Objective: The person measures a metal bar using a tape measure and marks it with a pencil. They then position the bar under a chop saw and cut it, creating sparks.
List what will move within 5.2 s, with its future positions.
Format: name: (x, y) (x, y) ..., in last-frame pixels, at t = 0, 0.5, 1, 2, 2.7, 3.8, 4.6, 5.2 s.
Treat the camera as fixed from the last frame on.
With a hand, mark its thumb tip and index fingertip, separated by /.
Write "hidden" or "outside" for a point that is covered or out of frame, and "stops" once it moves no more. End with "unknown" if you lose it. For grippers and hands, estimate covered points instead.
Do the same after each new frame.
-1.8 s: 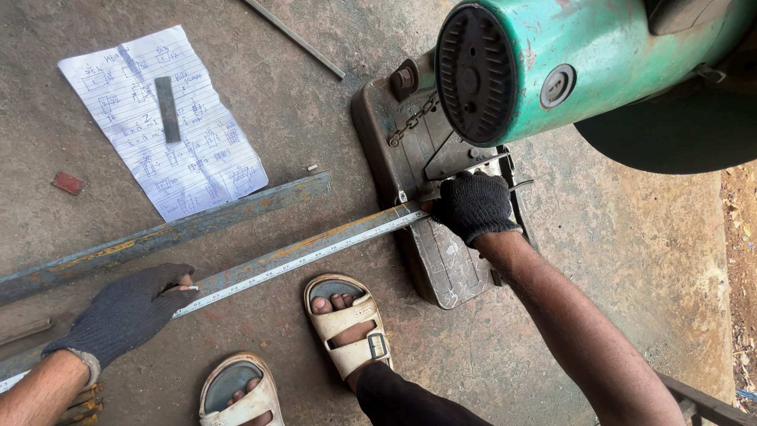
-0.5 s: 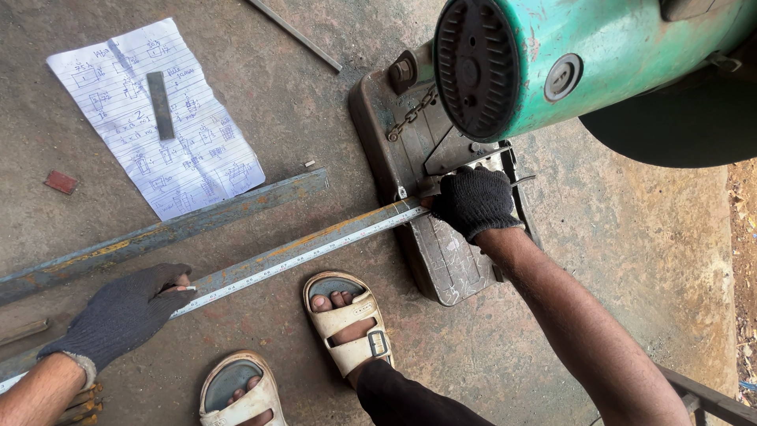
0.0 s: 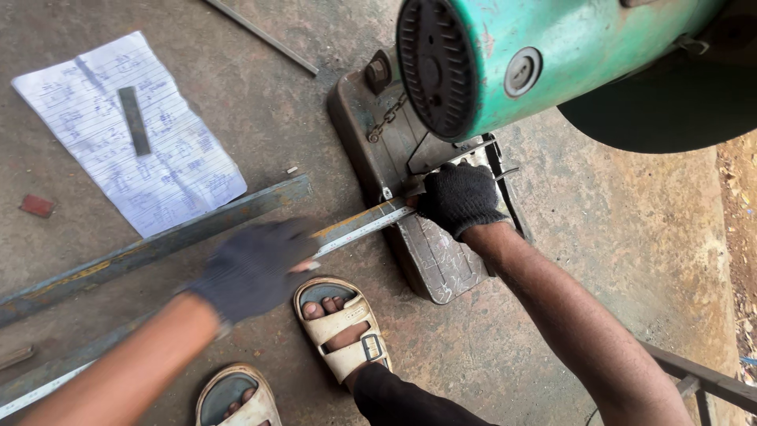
steel angle bar with mitred tip: (331, 231) (235, 285) (243, 280) (242, 284) (240, 286) (236, 285) (198, 292) (198, 292)
blue tape measure: (361, 232) (223, 305) (236, 299) (237, 302) (236, 303) (234, 301) (214, 306) (251, 343)
small white chalk piece: (312, 266) (377, 255) (382, 261) (382, 256) (382, 254) (375, 258) (367, 237) (186, 318)
left hand: (309, 269)/(313, 248) (370, 262)/(377, 241) (370, 271)/(386, 247) (371, 267)/(382, 246) (372, 262)/(380, 241) (364, 268)/(368, 247) (366, 241)/(364, 220) (181, 326)/(183, 289)
right hand: (408, 206)/(427, 190) (411, 211)/(434, 194) (411, 212)/(438, 197) (411, 213)/(424, 193) (408, 213)/(435, 201) (407, 213)/(432, 200) (406, 209)/(429, 198) (371, 284)/(390, 269)

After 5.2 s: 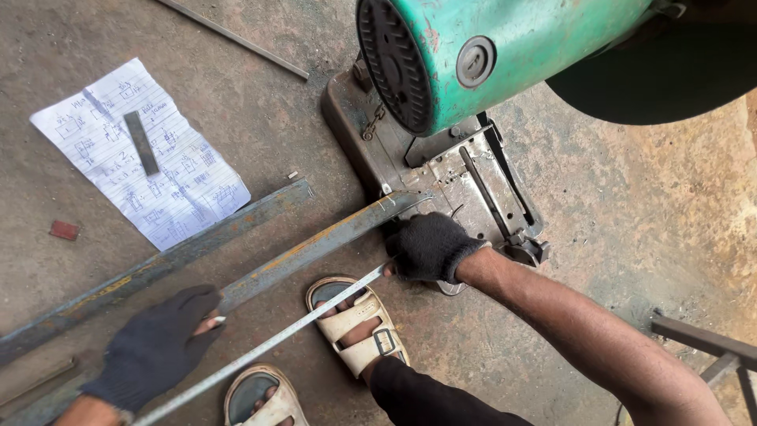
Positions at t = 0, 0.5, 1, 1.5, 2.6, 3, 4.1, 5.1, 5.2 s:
steel angle bar with mitred tip: (242, 289) (242, 289) (242, 289) (242, 289) (242, 289) (242, 289) (188, 327) (285, 261) (287, 262)
blue tape measure: (278, 338) (224, 392) (227, 360) (209, 412) hidden hidden hidden (406, 308) (406, 311)
small white chalk piece: (219, 319) (203, 298) (178, 291) (179, 297) (350, 292) (372, 273) (360, 267) stops
left hand: (216, 327)/(214, 294) (213, 299)/(206, 286) (188, 289)/(186, 275) (186, 295)/(179, 294) (354, 300)/(344, 283) (376, 273)/(371, 261) (161, 383)/(143, 340) (284, 294)/(251, 280) (283, 291)/(251, 278)
right hand: (386, 277)/(403, 262) (382, 293)/(388, 283) (366, 290)/(381, 281) (348, 298)/(363, 288) (371, 301)/(385, 277) (376, 309)/(386, 284) (381, 292)/(389, 282) (374, 284)/(388, 278) (375, 285)/(389, 281)

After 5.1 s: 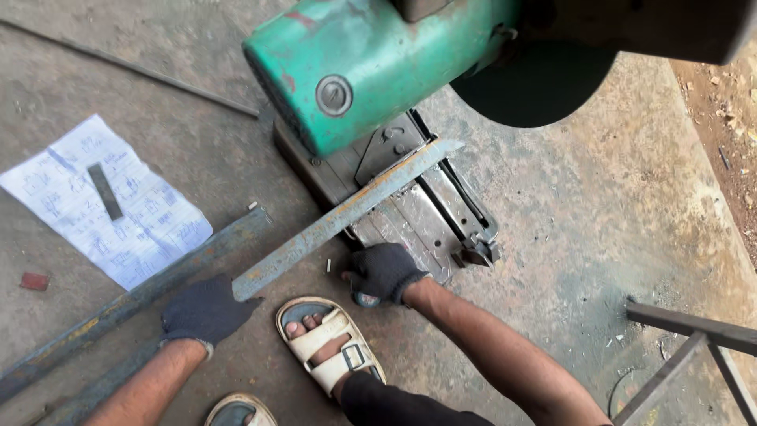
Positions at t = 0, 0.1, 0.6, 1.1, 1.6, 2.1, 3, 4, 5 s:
steel angle bar with mitred tip: (266, 272) (271, 272) (265, 268) (270, 256) hidden hidden (303, 227) (293, 233) (244, 258)
blue tape measure: (367, 299) (367, 303) (350, 297) stops
green chop saw: (378, 77) (378, 77) (378, 77) (378, 77) (378, 77) (378, 77) (378, 77) (378, 77) (398, 186)
left hand: (260, 302)/(230, 292) (259, 299)/(229, 291) (251, 289)/(220, 280) (247, 283)/(216, 271) unknown
right hand: (345, 282)/(361, 275) (347, 283)/(363, 278) (417, 242)/(420, 230) (463, 235)/(460, 229) (457, 260)/(447, 250) (425, 250)/(445, 225) (404, 249)/(411, 222) (387, 259)/(391, 232) (486, 290)/(497, 274)

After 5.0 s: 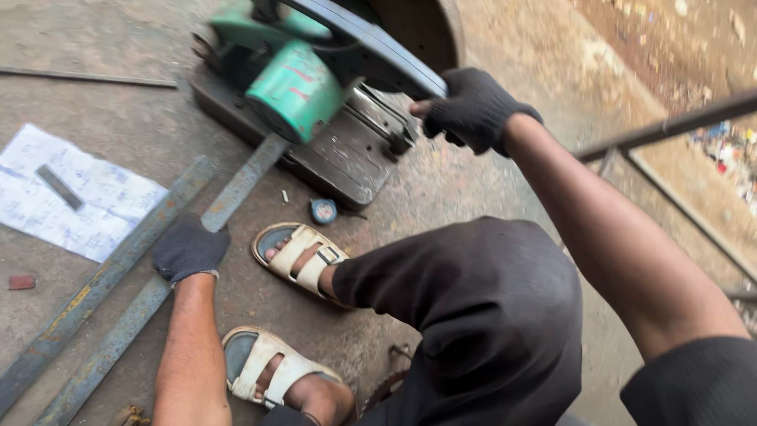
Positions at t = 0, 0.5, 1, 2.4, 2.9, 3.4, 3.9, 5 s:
steel angle bar with mitred tip: (225, 206) (214, 203) (202, 214) (211, 206) (210, 208) (209, 210) (217, 212) (147, 325)
green chop saw: (319, 77) (313, 69) (316, 82) (321, 79) (321, 82) (318, 79) (312, 66) (293, 86)
left hand: (226, 228)/(197, 227) (221, 224)/(187, 226) (219, 233)/(179, 233) (217, 228)/(187, 231) (217, 228)/(187, 231) (214, 227)/(186, 227) (221, 235)/(191, 239) (221, 244)/(195, 241)
right hand: (412, 108)/(423, 101) (423, 110)/(423, 99) (420, 134)/(421, 112) (419, 132)/(423, 124) (417, 124)/(417, 128) (423, 132)/(419, 127) (403, 89)/(402, 94) (424, 157)/(417, 154)

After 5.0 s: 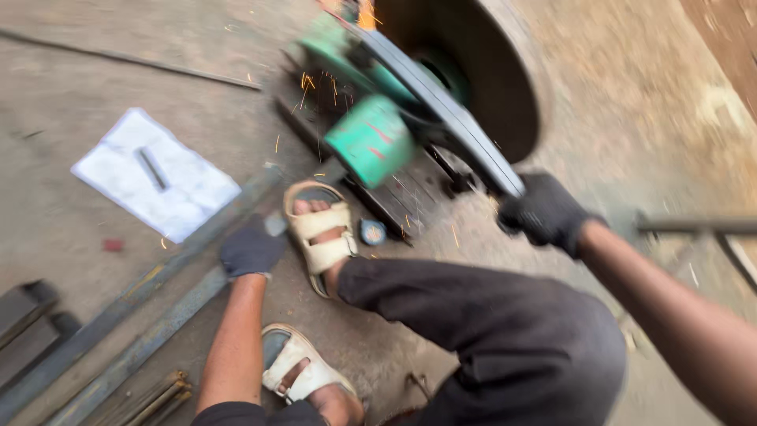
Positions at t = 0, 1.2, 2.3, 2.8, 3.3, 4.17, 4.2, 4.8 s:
steel angle bar with mitred tip: (207, 289) (213, 296) (278, 225) (281, 229) (271, 224) (274, 227) (274, 227) (216, 278)
green chop saw: (396, 112) (397, 124) (397, 96) (402, 127) (390, 124) (395, 118) (395, 116) (391, 114)
right hand: (505, 209)/(497, 202) (502, 211)/(495, 197) (498, 156)/(490, 129) (498, 213)/(483, 203) (485, 211)/(468, 196) (495, 208)/(479, 199) (493, 207)/(481, 201) (488, 206)/(483, 201)

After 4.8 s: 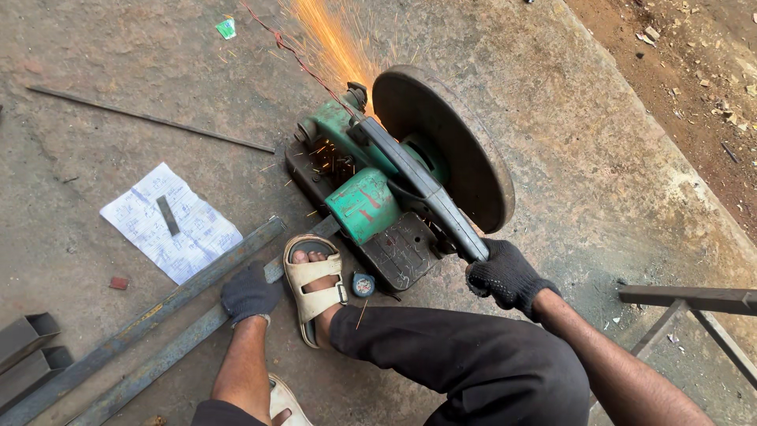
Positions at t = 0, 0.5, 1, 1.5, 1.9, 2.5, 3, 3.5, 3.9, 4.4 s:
steel angle bar with mitred tip: (213, 319) (212, 319) (214, 319) (212, 321) (212, 321) (209, 309) (205, 310) (193, 325) stops
green chop saw: (388, 183) (387, 184) (388, 183) (388, 186) (388, 188) (378, 171) (384, 170) (385, 185) stops
right hand: (471, 272)/(467, 266) (470, 274)/(465, 266) (468, 274)/(468, 269) (468, 276)/(466, 269) (468, 276)/(465, 270) (466, 254)/(464, 228) (471, 248)/(465, 248) (468, 268)/(460, 260) stops

